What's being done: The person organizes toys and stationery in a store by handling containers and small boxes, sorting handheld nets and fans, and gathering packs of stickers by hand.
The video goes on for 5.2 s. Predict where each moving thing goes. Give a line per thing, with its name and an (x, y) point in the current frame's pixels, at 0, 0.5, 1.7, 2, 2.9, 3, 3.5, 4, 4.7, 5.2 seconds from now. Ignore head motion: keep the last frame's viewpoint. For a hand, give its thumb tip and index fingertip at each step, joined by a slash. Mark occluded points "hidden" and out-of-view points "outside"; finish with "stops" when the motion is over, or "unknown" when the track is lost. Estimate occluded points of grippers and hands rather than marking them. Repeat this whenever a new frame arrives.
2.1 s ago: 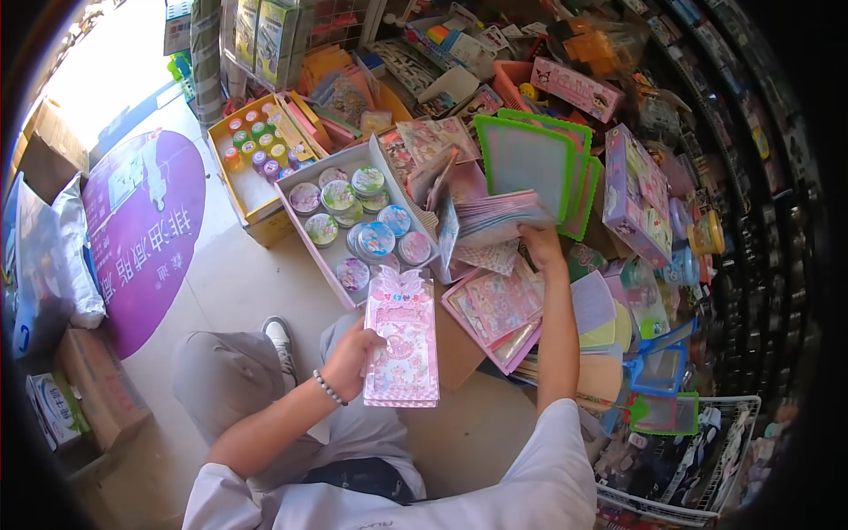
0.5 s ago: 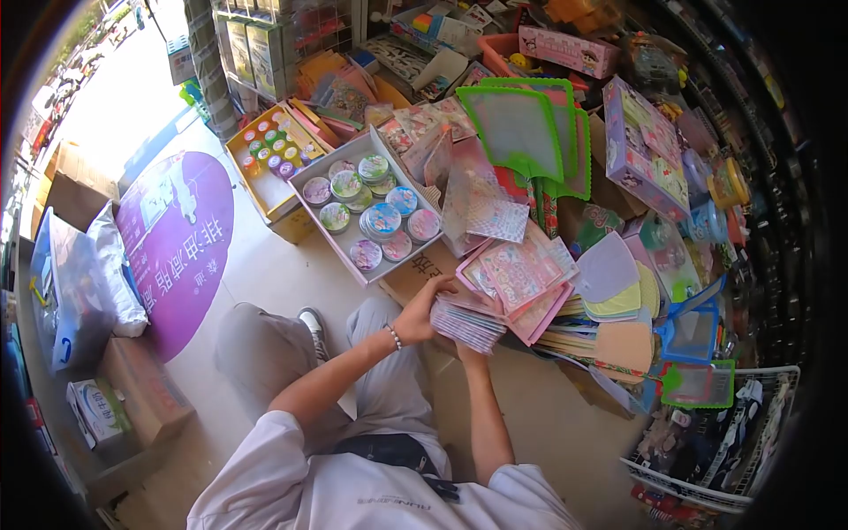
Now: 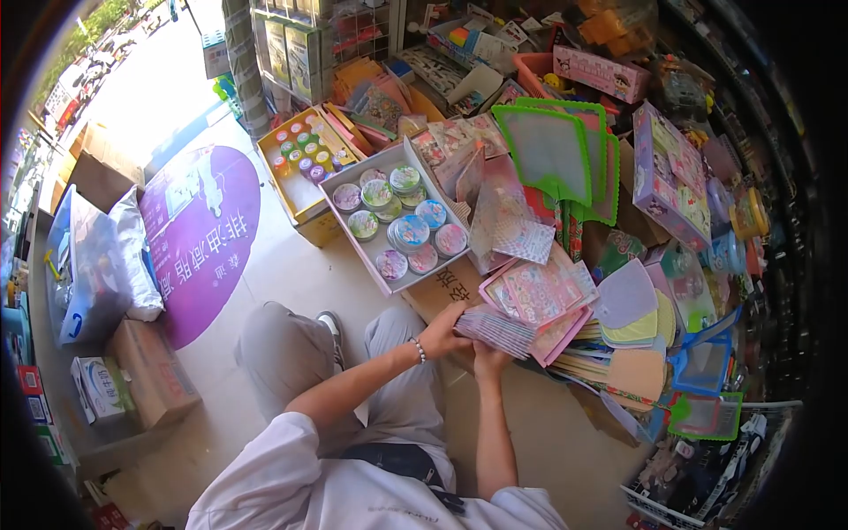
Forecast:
stack of pink sticker packs: (494, 330) (503, 316) (358, 235) (366, 239) (385, 244) (391, 247) (397, 253) (427, 266) (457, 302) (475, 307)
clear sticker packs with blue tops: hidden hidden (501, 218) (500, 216) (507, 219) (506, 218) (515, 210) (535, 232) (517, 276) (516, 271)
left hand: (471, 343)/(474, 308) (482, 360)/(470, 315) (346, 272)/(357, 255) (355, 278)/(364, 263) (374, 281)/(382, 270) (382, 283)/(388, 274) (388, 291)/(395, 276) (405, 299)/(434, 284) (433, 341)/(461, 319) (467, 348)/(475, 321)
right hand: (476, 336)/(499, 317) (489, 348)/(505, 322) (517, 240)/(511, 224) (528, 229)/(527, 211) (507, 262)/(502, 235) (513, 260)/(506, 231) (524, 229)/(519, 211) (576, 286)/(579, 256) (491, 343)/(488, 332) (515, 366)/(566, 313)

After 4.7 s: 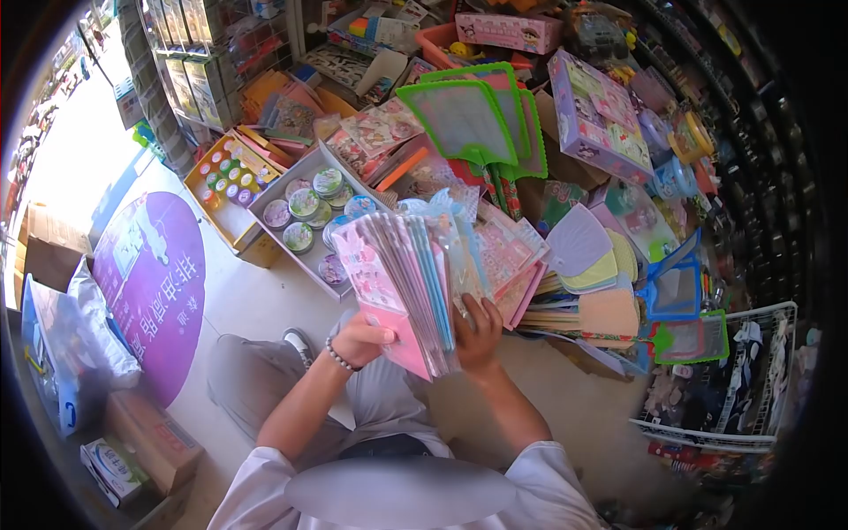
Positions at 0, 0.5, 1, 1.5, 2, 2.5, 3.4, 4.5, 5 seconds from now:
stack of pink sticker packs: (400, 291) (419, 292) (447, 290) (448, 286) (361, 282) (387, 277) (322, 278) (349, 297) (352, 298)
clear patterned sticker sheet: (444, 189) (444, 189) (444, 189) (444, 189) (446, 200) (482, 253) hidden hidden hidden
left hand: (386, 336)/(408, 307) (423, 333)/(425, 306) (435, 326)/(419, 268) (436, 325)/(420, 274) (365, 349)/(377, 294) (365, 321)/(390, 289) (302, 332)/(326, 289) (332, 350)/(349, 301) (330, 340)/(352, 304)
right hand: (446, 323)/(439, 313) (473, 341)/(514, 276) (428, 318)/(455, 293) (426, 317)/(450, 291) (466, 209)/(481, 204) (498, 296)/(497, 280) (444, 193)/(449, 182) (434, 194)/(462, 186) (482, 183)/(516, 171)

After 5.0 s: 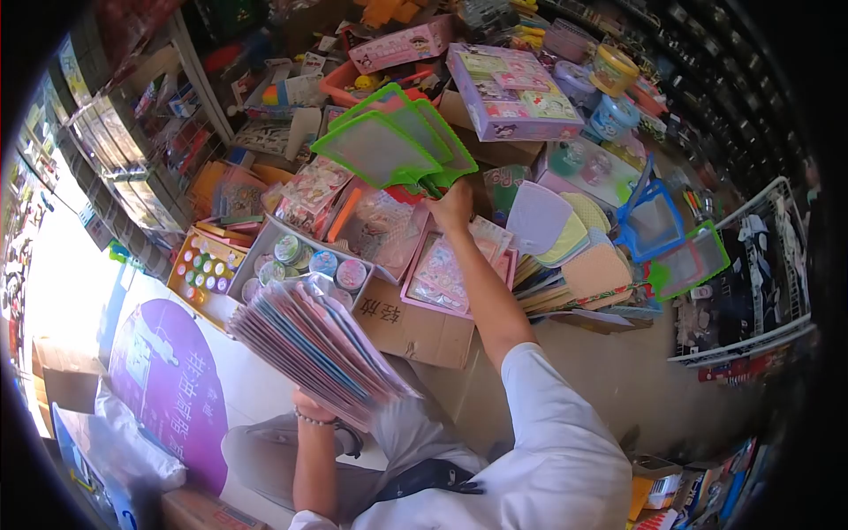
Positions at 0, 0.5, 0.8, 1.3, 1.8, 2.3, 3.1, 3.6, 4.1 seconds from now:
stack of pink sticker packs: (321, 347) (323, 354) (323, 346) (324, 337) (328, 328) (345, 348) (332, 347) stops
bunch of green mesh hand fans: (392, 144) (393, 144) (393, 144) (414, 130) (426, 127) (408, 146) (401, 151) (412, 142) (456, 136)
left hand: (313, 388)/(323, 353) (318, 404)/(327, 361) (313, 403)/(324, 353) (314, 395)/(328, 345) (321, 386)/(332, 338) (322, 384)/(337, 344) (318, 371)/(337, 352) (352, 394)/(353, 355) (346, 368)/(341, 340)
right hand: (423, 199)/(451, 176) (428, 197)/(456, 178) (430, 195)/(459, 179) (445, 188)/(473, 170) (455, 190)/(484, 166) (450, 202)/(469, 175) (457, 201)/(469, 179) (455, 195)/(473, 180) (479, 193)/(500, 183)

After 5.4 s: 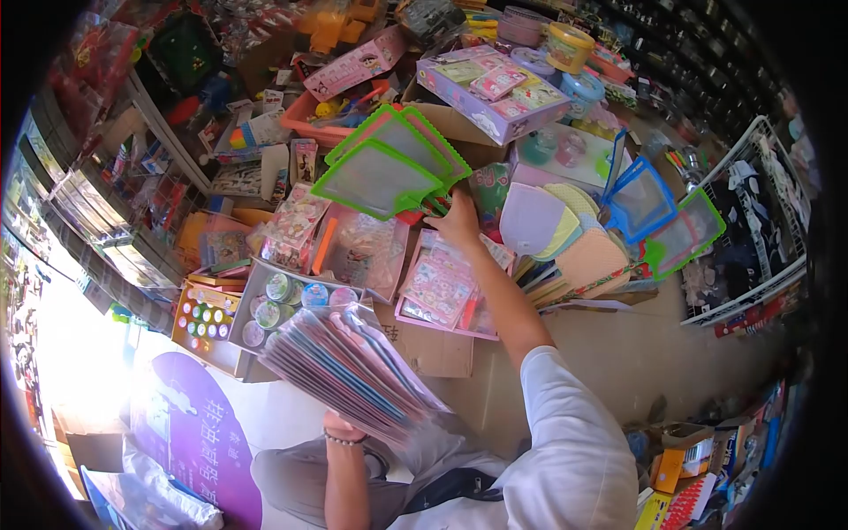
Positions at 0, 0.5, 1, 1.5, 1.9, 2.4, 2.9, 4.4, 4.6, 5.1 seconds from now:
stack of pink sticker packs: (350, 371) (310, 397) (244, 412) (236, 416) (236, 415) (249, 408) (246, 409) (251, 400) (255, 399) (249, 413)
flat orange box: (323, 245) (323, 245) (323, 245) (322, 253) (349, 247) (363, 264) (282, 281) (232, 248) stops
small dark card box: hidden hidden hidden hidden hidden hidden hidden (340, 285) (328, 270) (276, 249)
left hand: (349, 424)/(350, 376) (314, 411)/(316, 377) (251, 405)/(255, 391) (237, 407)/(245, 391) (237, 418)/(233, 375) (248, 407)/(257, 393) (239, 413)/(248, 408) (237, 411)/(247, 401) (239, 416)/(249, 404) (241, 418)/(247, 399)
right hand: (430, 216)/(448, 187) (433, 230)/(455, 200) (347, 275)/(353, 252) (337, 260)/(321, 244) (383, 265)/(383, 259) (413, 267)/(425, 253) (338, 293)/(325, 274) (365, 291)/(360, 289) (354, 277)/(344, 268) (300, 266)/(281, 247)

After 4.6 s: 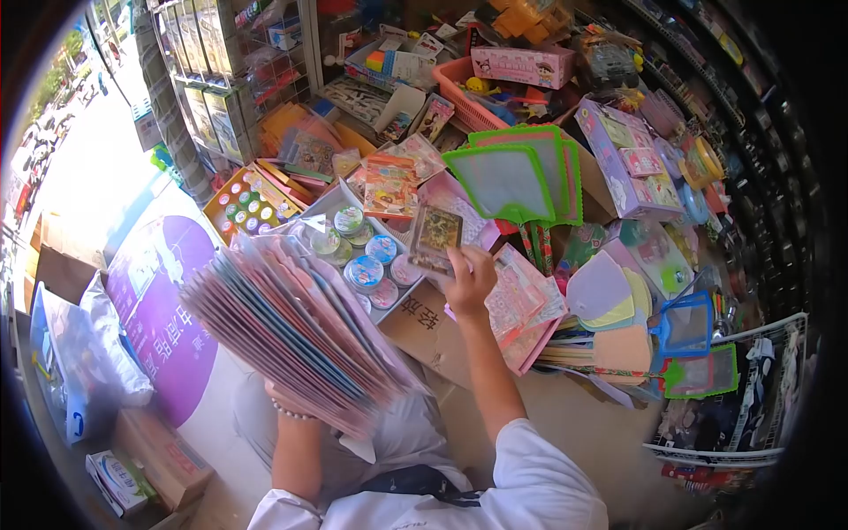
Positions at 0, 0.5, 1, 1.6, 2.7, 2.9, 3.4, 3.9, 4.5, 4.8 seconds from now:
stack of pink sticker packs: (301, 331) (283, 342) (285, 341) (282, 342) (302, 324) (307, 325) (243, 349) (229, 340) (247, 340) (276, 313)
small dark card box: (435, 240) (376, 185) (375, 168) stops
small light blue square pack: hidden hidden hidden hidden (432, 239) (433, 238) (427, 214) (380, 172) (386, 184) (386, 184)
shiny clear gem sticker sheets: (461, 212) (461, 212) (461, 212) (445, 217) (451, 214) (452, 215) (417, 215) (417, 215) (440, 217) (458, 216)
left hand: (273, 342)/(292, 334) (271, 342)/(289, 326) (274, 340)/(289, 325) (282, 338)/(290, 317) (278, 347)/(289, 318) (279, 349)/(290, 318) (249, 348)/(259, 302) (230, 354)/(242, 299) (246, 343)/(270, 324) (265, 362)/(273, 319)
right hand: (448, 257)/(449, 246) (389, 214)/(380, 187) (398, 199)/(399, 177) (448, 217)/(483, 207) (437, 246)/(457, 218) (438, 247)/(457, 231) (444, 213)/(444, 196) (381, 189)/(379, 183) (441, 225)/(456, 217) (461, 238)/(474, 234)

